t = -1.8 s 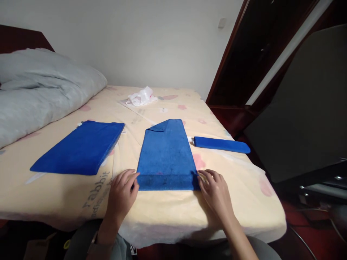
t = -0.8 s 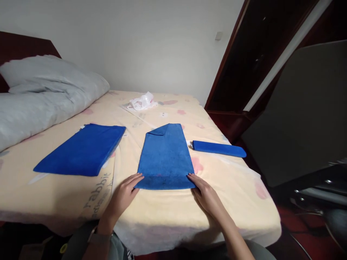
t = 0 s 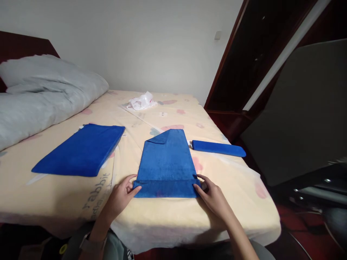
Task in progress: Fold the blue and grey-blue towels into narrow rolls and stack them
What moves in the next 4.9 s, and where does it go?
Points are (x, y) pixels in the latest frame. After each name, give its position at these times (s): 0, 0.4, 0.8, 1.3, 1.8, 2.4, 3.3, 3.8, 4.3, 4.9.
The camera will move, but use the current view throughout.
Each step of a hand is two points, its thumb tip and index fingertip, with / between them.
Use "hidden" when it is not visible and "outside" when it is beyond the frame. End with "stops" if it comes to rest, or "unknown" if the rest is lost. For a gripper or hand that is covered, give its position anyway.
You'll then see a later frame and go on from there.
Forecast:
grey-blue towel: (167, 165) (167, 165) (167, 165) (167, 164) (167, 156) (167, 164) (167, 163) (169, 169) (169, 164) (169, 167)
left hand: (139, 186)/(137, 176) (145, 188)/(147, 180) (155, 202)/(162, 185) (135, 188)/(142, 178) (141, 173)/(138, 165) (141, 183)/(146, 174) (141, 187)/(150, 175) (134, 192)/(144, 185) (143, 175)/(140, 166) (155, 187)/(158, 171)
right hand: (196, 183)/(195, 177) (193, 187)/(191, 179) (177, 201)/(173, 181) (197, 190)/(190, 180) (193, 172)/(194, 165) (194, 183)/(191, 174) (195, 189)/(188, 175) (206, 193)/(196, 186) (195, 174)/(197, 167) (183, 183)/(181, 171)

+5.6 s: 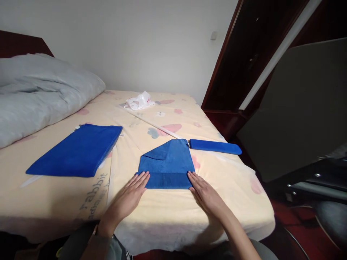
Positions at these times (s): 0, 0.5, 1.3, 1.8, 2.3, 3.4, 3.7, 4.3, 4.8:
grey-blue towel: (166, 165) (170, 167) (169, 166) (166, 165) (169, 161) (165, 163) (166, 156) (166, 164) (166, 163)
left hand: (145, 190)/(152, 176) (163, 166)/(167, 164) (162, 146)/(162, 146) (155, 140)/(156, 137) (165, 182)/(171, 171) (137, 184)/(147, 173) (140, 165)/(136, 156) (138, 173)/(141, 168) (157, 179)/(162, 170)
right hand: (192, 188)/(186, 175) (195, 170)/(190, 159) (199, 171)/(191, 170) (198, 169)/(190, 167) (179, 182)/(174, 169) (193, 186)/(185, 173) (193, 164)/(193, 158) (194, 171)/(191, 168) (173, 180)/(170, 167)

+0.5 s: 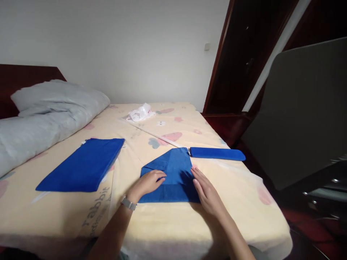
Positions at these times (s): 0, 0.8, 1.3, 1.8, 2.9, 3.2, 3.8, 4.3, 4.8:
grey-blue towel: (170, 178) (169, 177) (167, 176) (169, 172) (166, 174) (166, 167) (166, 174) stops
left hand: (164, 177)/(168, 175) (163, 156)/(163, 156) (155, 151)/(157, 147) (165, 195)/(171, 182) (138, 197)/(148, 185) (141, 177)/(138, 168) (139, 185)/(142, 180) (157, 191)/(162, 182) (156, 197)/(163, 184)
right hand: (195, 181)/(190, 169) (199, 181)/(192, 180) (198, 180)/(191, 178) (180, 193)/(174, 180) (195, 197)/(186, 183) (194, 174)/(193, 167) (195, 181)/(192, 178) (174, 192)/(170, 178) (183, 194)/(177, 179)

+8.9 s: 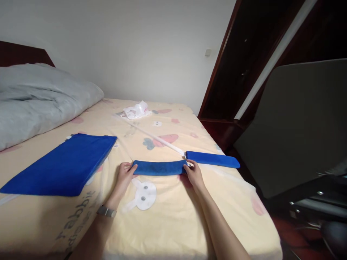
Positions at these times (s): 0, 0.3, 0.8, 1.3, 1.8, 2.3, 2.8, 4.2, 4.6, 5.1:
grey-blue towel: (159, 168) (195, 150) (212, 154) (214, 158) stops
blue towel with white tag: (66, 164) (66, 164) (66, 164) (66, 164) (77, 160) (128, 182) (158, 221) (151, 171) (156, 71) (159, 176)
left hand: (138, 165)/(130, 165) (169, 146)/(160, 143) (191, 153)/(187, 150) (159, 163)/(157, 159) (75, 187)/(78, 185) (147, 213)/(147, 219) (145, 202)/(144, 200) (101, 78)/(101, 79) outside (118, 237)/(125, 231)
right hand: (185, 164)/(186, 161) (227, 148)/(228, 145) (236, 158)/(235, 157) (272, 166)/(265, 159) (192, 178)/(188, 187) (148, 189)/(143, 194) (175, 180)/(167, 182) (186, 105)/(192, 112) outside (194, 242)/(190, 238)

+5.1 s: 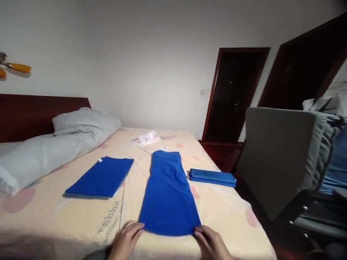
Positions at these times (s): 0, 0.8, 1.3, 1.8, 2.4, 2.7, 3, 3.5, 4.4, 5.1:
blue towel with white tag: (168, 194) (170, 185) (170, 184) (168, 185) (169, 185) (169, 184) (169, 185) (169, 185) (170, 179) (169, 179)
left hand: (143, 228)/(146, 227) (147, 224)/(146, 228) (147, 216)/(144, 222) (148, 215)/(143, 219) (146, 211)/(149, 209) (167, 233)/(174, 217) (157, 230)/(165, 217) (145, 224)/(154, 214) (147, 201)/(148, 197) (168, 217)/(173, 204)
right hand: (196, 232)/(194, 234) (198, 224)/(198, 228) (199, 222)/(199, 226) (195, 217)/(197, 221) (199, 212)/(199, 211) (174, 230)/(168, 217) (190, 228)/(183, 214) (199, 228)/(190, 214) (195, 204)/(201, 216) (174, 216)/(168, 204)

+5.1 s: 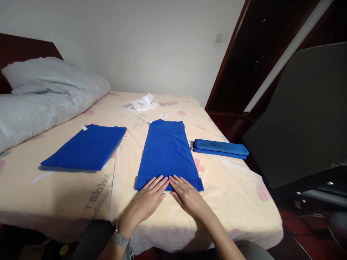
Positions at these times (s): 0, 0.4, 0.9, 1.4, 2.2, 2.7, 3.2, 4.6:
blue towel with white tag: (168, 155) (167, 156) (168, 156) (167, 148) (168, 153) (167, 152) (167, 152) (167, 149)
left hand: (165, 195)/(172, 182) (149, 192)/(157, 181) (139, 189)/(149, 179) (143, 166)/(139, 161) (138, 176)/(142, 170) (155, 183)/(162, 173) (146, 182)/(152, 173) (139, 163)/(140, 160)
right hand: (172, 193)/(166, 180) (190, 191)/(183, 179) (200, 189)/(192, 178) (196, 168)/(195, 171) (197, 173)/(199, 171) (173, 182)/(167, 172) (192, 183)/(186, 172) (197, 166)/(200, 175)

